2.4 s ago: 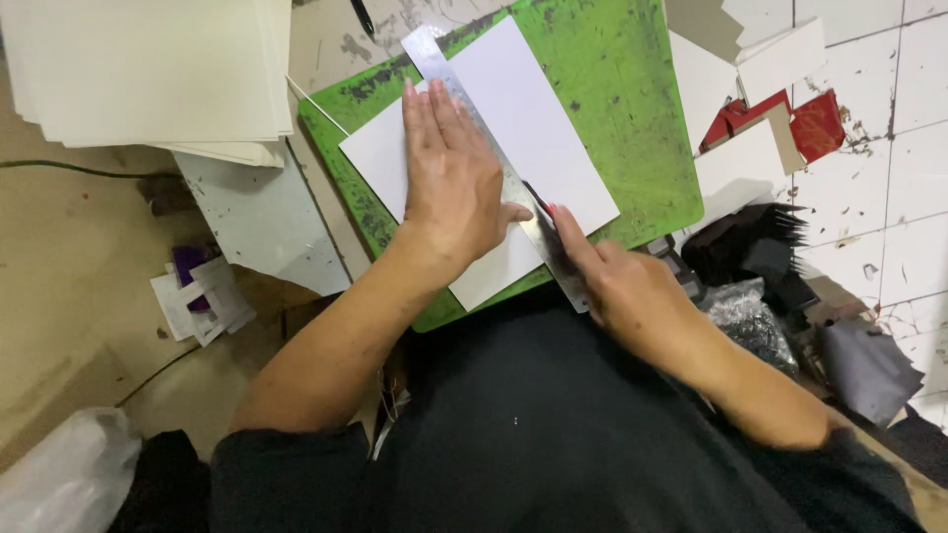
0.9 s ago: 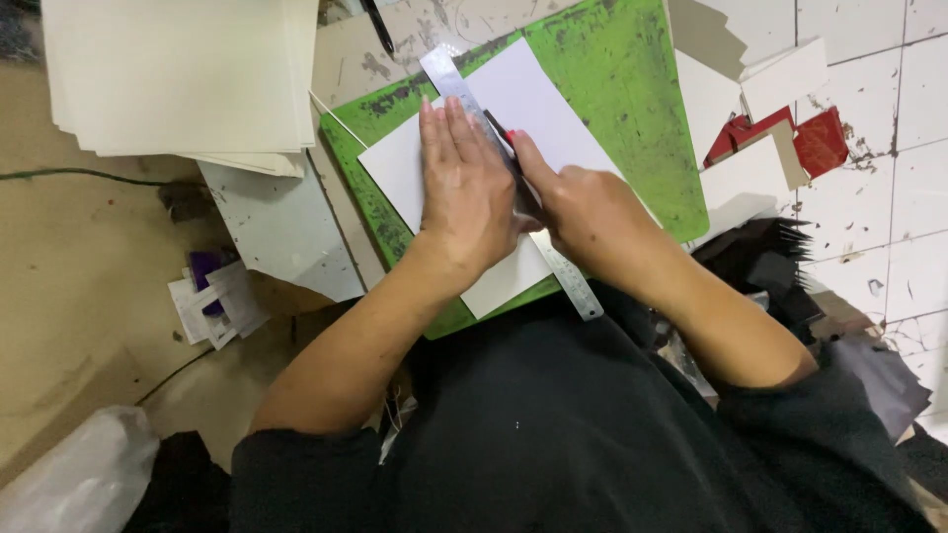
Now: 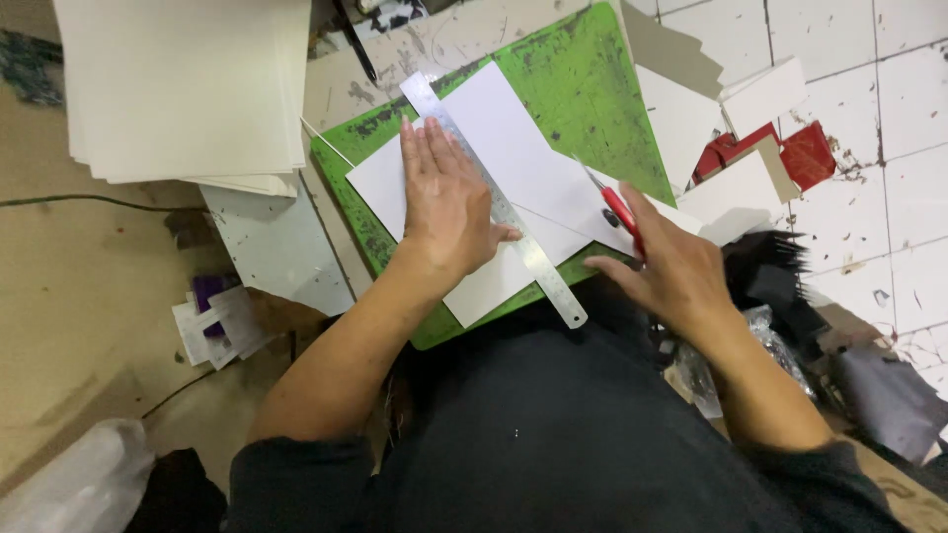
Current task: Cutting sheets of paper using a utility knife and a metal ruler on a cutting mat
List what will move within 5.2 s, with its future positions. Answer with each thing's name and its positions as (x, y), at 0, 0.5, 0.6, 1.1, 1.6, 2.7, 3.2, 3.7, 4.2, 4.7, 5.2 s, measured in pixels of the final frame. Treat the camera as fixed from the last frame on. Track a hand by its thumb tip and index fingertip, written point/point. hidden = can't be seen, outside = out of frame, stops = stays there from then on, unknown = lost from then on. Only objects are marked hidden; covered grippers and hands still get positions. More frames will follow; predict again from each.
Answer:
red utility knife: (619, 210) (539, 123) (497, 130) (468, 132) (589, 305) (515, 195) (594, 297) (468, 115) (535, 228) (590, 314) (484, 132)
white paper strip: (600, 204) (617, 170) stops
right hand: (591, 268)/(621, 182) (528, 152)/(538, 94) (514, 168)/(504, 112) (500, 190)/(467, 121) (630, 363)/(599, 305) (538, 253)/(522, 189) (651, 363)/(602, 293) (508, 166)/(478, 109) (585, 294)/(544, 224) (635, 381)/(602, 317) (519, 193)/(494, 124)

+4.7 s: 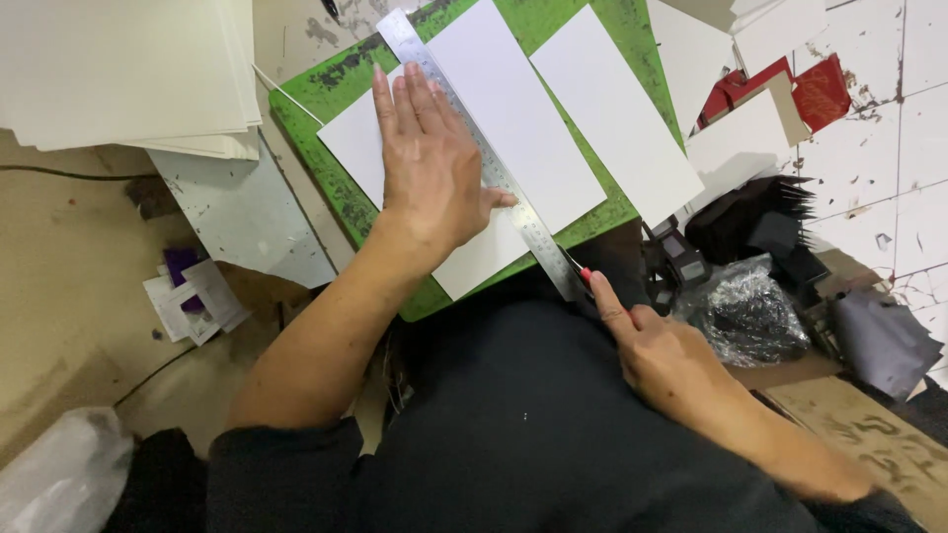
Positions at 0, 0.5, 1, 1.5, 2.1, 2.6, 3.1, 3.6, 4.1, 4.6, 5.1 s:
red utility knife: (587, 277) (457, 74) (515, 178) (576, 218) (468, 112) (646, 101) (687, 77) (544, 72) (884, 154) (731, 277) (745, 263)
white paper strip: (616, 116) (616, 116) (616, 116) (616, 116) (616, 116) (601, 119) (618, 124) (503, 104) (781, 149) (692, 270) (700, 249)
white paper strip: (517, 116) (517, 116) (517, 116) (517, 116) (517, 116) (517, 116) (517, 116) (503, 112) (795, 156) (694, 272) (704, 253)
left hand: (516, 197)/(437, 79) (513, 205)/(435, 88) (510, 206)/(435, 90) (512, 207)/(435, 89) (513, 207)/(434, 92) (514, 209)/(437, 95) (517, 207)/(457, 92) (513, 211)/(465, 91) (535, 202)/(455, 80) (535, 203)/(457, 78) (535, 209)/(461, 85)
right hand: (634, 345)/(599, 280) (505, 147)/(472, 64) (565, 250)/(530, 178) (611, 282)/(588, 209) (517, 185)/(479, 109) (613, 151)/(646, 139) (637, 122)/(664, 124) (529, 118)/(550, 103) (804, 166)/(841, 130) (695, 280)/(705, 284) (707, 255)/(715, 264)

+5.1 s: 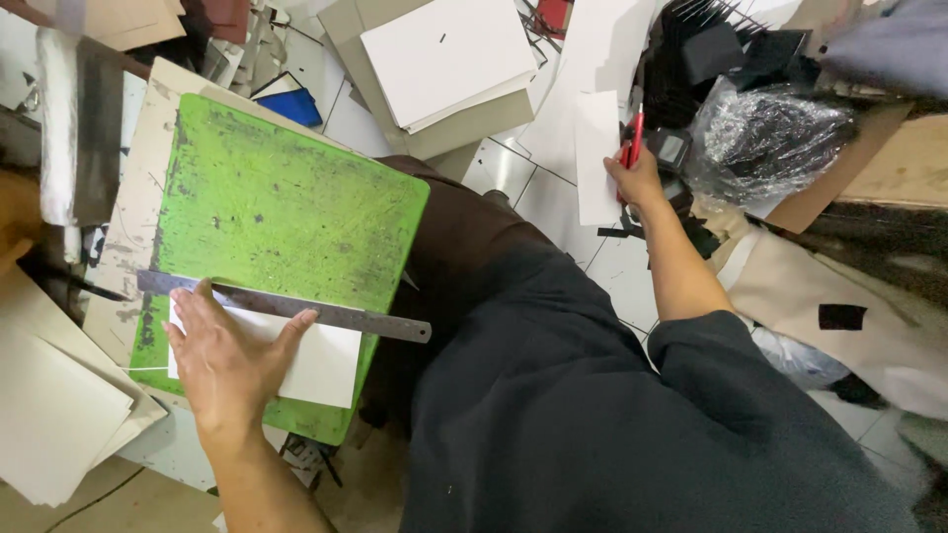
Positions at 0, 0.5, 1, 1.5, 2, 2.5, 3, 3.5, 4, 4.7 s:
red utility knife: (634, 141) (636, 113) (404, 310) (431, 207) (250, 206) (267, 204) stops
metal ruler: (286, 306) (286, 306) (262, 315) (263, 222) (147, 252) stops
small white template card: (270, 349) (270, 349) (270, 349) (270, 349) (270, 349) (270, 349) (270, 349) (270, 349) (254, 369) (306, 368)
small bunch of trimmed white sheets: hidden hidden hidden hidden hidden hidden hidden hidden (199, 313) (293, 218)
left hand: (313, 313)/(192, 285) (319, 319)/(200, 284) (304, 318)/(180, 293) (270, 328)/(178, 329) (260, 332)/(171, 332) (261, 331)/(170, 329) (263, 328)/(170, 321) (265, 329)/(170, 320) (181, 381)/(179, 385) (199, 380)/(212, 384)
right hand: (607, 158)/(618, 160) (612, 127)/(626, 137) (391, 346)/(402, 323) (415, 242)/(449, 221) (271, 231)/(256, 190) (270, 298)/(265, 290) (271, 285)/(267, 280) (269, 296)/(259, 287) (257, 297)/(251, 287) (316, 199)/(300, 191)

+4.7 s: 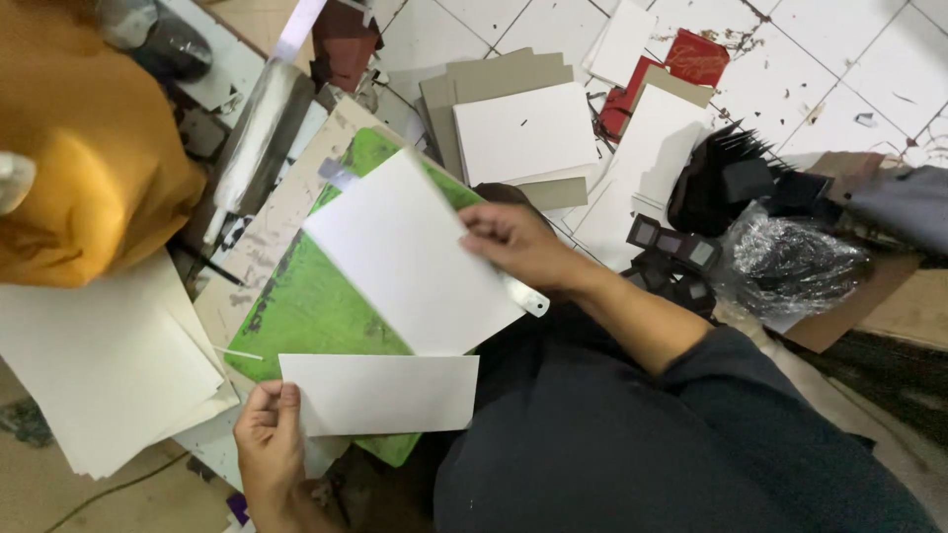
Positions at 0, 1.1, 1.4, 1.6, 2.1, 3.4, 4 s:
small white template card: (379, 394) (386, 376) (394, 345) (373, 377) (353, 327) (367, 312) (367, 312)
small bunch of trimmed white sheets: (415, 255) (523, 142) stops
left hand: (287, 385)/(295, 392) (299, 376)/(293, 366) (317, 336)/(310, 320) (283, 368)/(270, 354) (202, 379)/(135, 378) (190, 393)/(110, 373) (103, 379)/(10, 412)
right hand: (461, 243)/(446, 234) (646, 93)/(643, 88) (454, 318)/(422, 279) (401, 342)/(366, 316) (374, 296)/(348, 272) (386, 299)/(365, 261) (385, 307)/(366, 267)

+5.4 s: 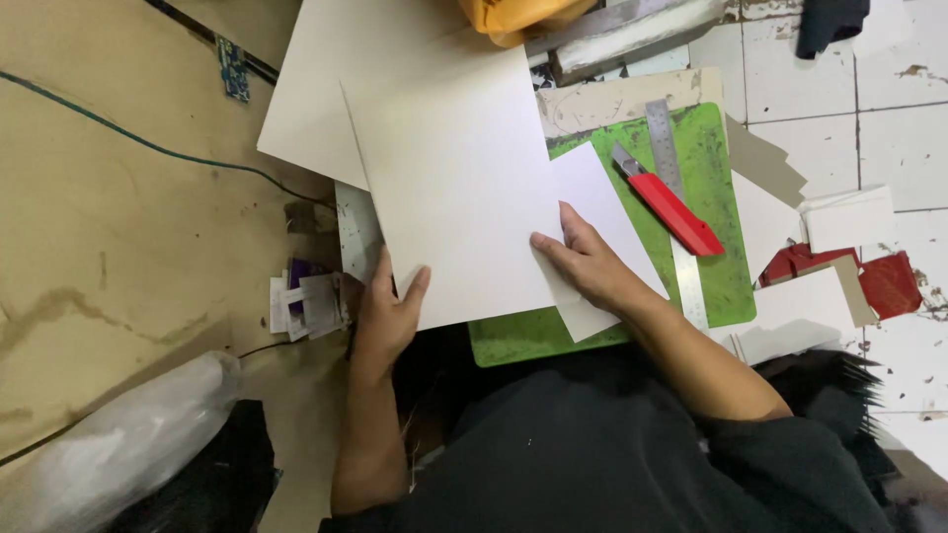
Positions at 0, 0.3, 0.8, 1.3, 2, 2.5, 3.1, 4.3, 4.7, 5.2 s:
bunch of large white sheets: (452, 185) (455, 183) (433, 172) (430, 183) (427, 179) (428, 181) (437, 186) (445, 184) stops
left hand: (434, 263)/(393, 237) (534, 261)/(464, 204) (525, 257)/(472, 211) (523, 258)/(473, 201) (497, 264)/(469, 200) (496, 266)/(468, 201) (498, 269)/(469, 206) (505, 269)/(476, 202) stops
right hand: (533, 236)/(524, 206) (555, 229)/(527, 209) (517, 290)/(506, 252) (509, 288)/(492, 263) (498, 294)/(485, 246) (501, 295)/(483, 248) (515, 289)/(508, 257) (506, 296)/(503, 256) (507, 295)/(506, 259) (512, 296)/(510, 260)

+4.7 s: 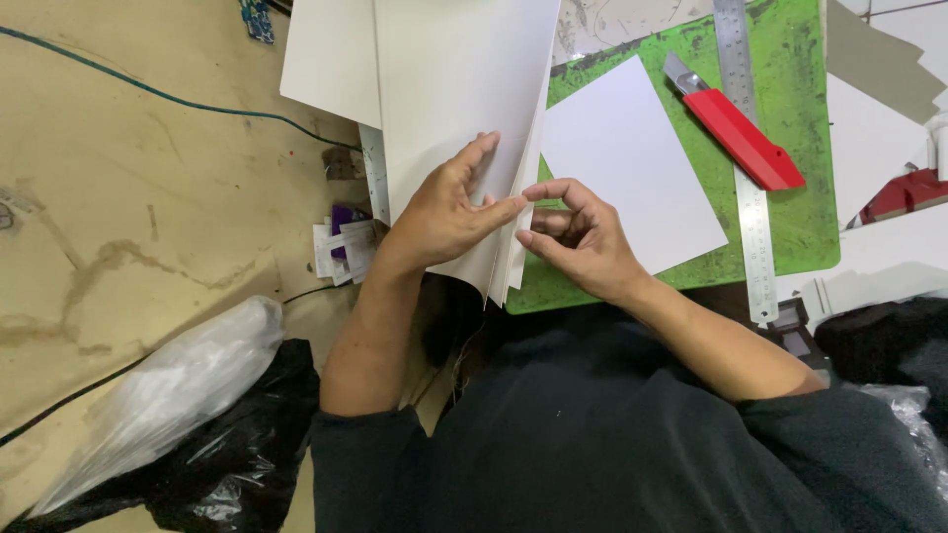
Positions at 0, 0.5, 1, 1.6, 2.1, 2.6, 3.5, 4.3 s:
bunch of large white sheets: (462, 118) (462, 120) (464, 130) (464, 133) (471, 133) (623, 167) (621, 171) (706, 165)
bunch of large white sheets: (332, 62) (332, 62) (332, 62) (332, 62) (332, 62) (332, 62) (384, 18) (626, 192)
left hand: (524, 209)/(494, 135) (523, 212)/(495, 137) (529, 216)/(496, 141) (526, 218)/(498, 143) (534, 194)/(511, 160) (448, 98)/(382, 62) (441, 143)/(439, 132) (658, 265)/(605, 236)
right hand: (529, 241)/(528, 200) (537, 241)/(535, 201) (543, 238)/(532, 204) (532, 246)/(536, 205) (538, 207)/(546, 168) (689, 245)/(697, 228) (684, 245)/(691, 213) (644, 255)/(640, 229)

